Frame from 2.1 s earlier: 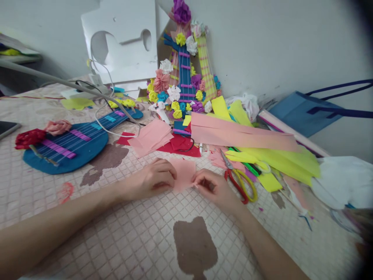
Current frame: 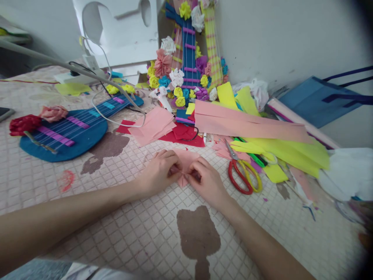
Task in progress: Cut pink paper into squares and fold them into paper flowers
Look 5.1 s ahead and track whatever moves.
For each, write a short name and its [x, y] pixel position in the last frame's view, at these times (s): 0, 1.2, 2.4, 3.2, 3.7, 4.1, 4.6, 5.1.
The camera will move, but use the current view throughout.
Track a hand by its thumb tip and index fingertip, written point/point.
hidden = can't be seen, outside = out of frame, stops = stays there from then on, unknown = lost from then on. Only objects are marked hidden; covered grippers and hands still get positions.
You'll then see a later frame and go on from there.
left hand: [178, 172]/[179, 172] [176, 188]/[180, 177] [179, 177]/[178, 174] stops

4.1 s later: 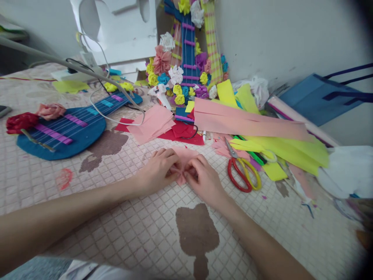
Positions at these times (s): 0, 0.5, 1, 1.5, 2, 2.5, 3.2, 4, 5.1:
left hand: [176, 173]/[178, 171] [176, 173]/[178, 171] [177, 173]/[179, 173] [177, 174]/[181, 173] [177, 173]/[182, 173] [175, 173]/[181, 169] [175, 169]/[176, 170] [177, 170]/[178, 171] [182, 185]/[179, 172]
right hand: [188, 173]/[186, 172] [189, 173]/[187, 175] [189, 172]/[187, 172] [189, 176]/[186, 174] [184, 183]/[187, 175] [189, 172]/[187, 172] [189, 172]/[188, 174] [189, 172]/[187, 174] [181, 179]/[185, 173]

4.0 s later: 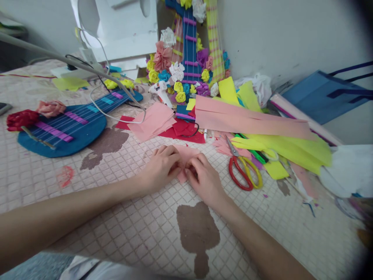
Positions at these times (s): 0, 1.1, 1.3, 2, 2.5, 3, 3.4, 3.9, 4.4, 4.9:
pink paper square: [184, 160] [184, 162] [184, 161] [181, 160] [187, 156] [190, 160] [186, 163] [185, 161] [187, 153] [184, 169]
left hand: [178, 168]/[178, 169] [183, 183]/[180, 170] [177, 169]/[178, 168] [170, 154]/[170, 154] [184, 174]/[186, 177] [179, 175]/[187, 172] [176, 157]/[178, 156] [178, 164]/[177, 152] [179, 153]/[172, 157] [176, 156]/[173, 160]
right hand: [190, 170]/[188, 172] [181, 177]/[186, 171] [180, 177]/[186, 171] [181, 177]/[186, 172] [182, 179]/[187, 170] [203, 168]/[201, 163] [201, 158]/[200, 153] [193, 155]/[197, 156] [199, 152]/[200, 152] [196, 160]/[198, 154]

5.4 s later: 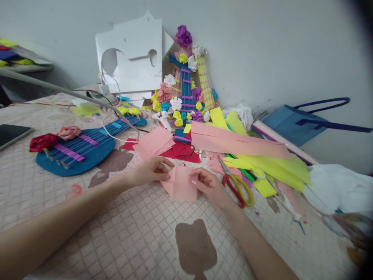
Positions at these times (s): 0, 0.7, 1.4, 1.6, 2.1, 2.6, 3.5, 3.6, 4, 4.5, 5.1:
pink paper square: [181, 184] [182, 181] [182, 187] [182, 189] [178, 186] [174, 185] stops
left hand: [173, 178]/[173, 169] [169, 170]/[169, 158] [163, 184]/[175, 189] [166, 197]/[181, 187] [160, 188]/[169, 192] [162, 190]/[161, 194] [160, 188]/[160, 188] [160, 188]/[161, 189] [162, 187]/[161, 191] [159, 196]/[162, 202] [162, 188]/[164, 192]
right hand: [193, 182]/[191, 175] [198, 182]/[194, 176] [195, 193]/[191, 195] [195, 192]/[191, 189] [193, 193]/[185, 194] [187, 194]/[183, 196] [186, 195]/[181, 198] [183, 194]/[181, 196] [177, 192]/[179, 194] [185, 201]/[179, 202] [176, 192]/[179, 195]

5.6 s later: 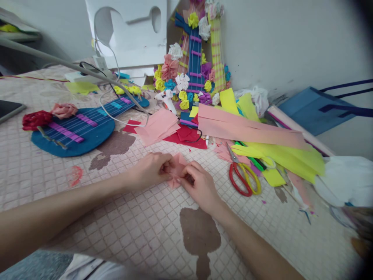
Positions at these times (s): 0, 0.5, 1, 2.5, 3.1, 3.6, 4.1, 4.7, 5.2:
left hand: [169, 175]/[172, 170] [168, 175]/[168, 172] [172, 176]/[170, 176] [169, 175]/[169, 174] [170, 174]/[170, 172] [169, 179]/[169, 175] [169, 183]/[169, 176] [156, 163]/[162, 160] [169, 181]/[174, 179]
right hand: [180, 177]/[181, 180] [180, 178]/[182, 181] [182, 178]/[179, 180] [176, 186]/[179, 181] stops

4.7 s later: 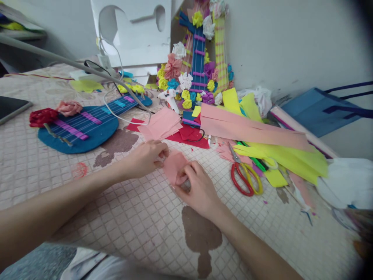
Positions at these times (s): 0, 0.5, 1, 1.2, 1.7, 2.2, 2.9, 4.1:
pink paper square: [175, 167] [180, 167] [180, 168] [180, 167] [182, 168] [183, 169] [179, 170] [183, 178]
left hand: [159, 162]/[165, 158] [172, 179]/[176, 178] [174, 179]/[175, 177] [175, 181]/[174, 175] [176, 181]/[177, 178] [171, 180]/[174, 183] [172, 160]/[171, 159] [187, 164]/[187, 161]
right hand: [177, 185]/[182, 180] [177, 185]/[181, 177] [184, 179]/[182, 179] [184, 181]/[182, 179] [183, 179]/[185, 170] [199, 168]/[197, 164] [196, 165]/[190, 163] [195, 164]/[197, 168]

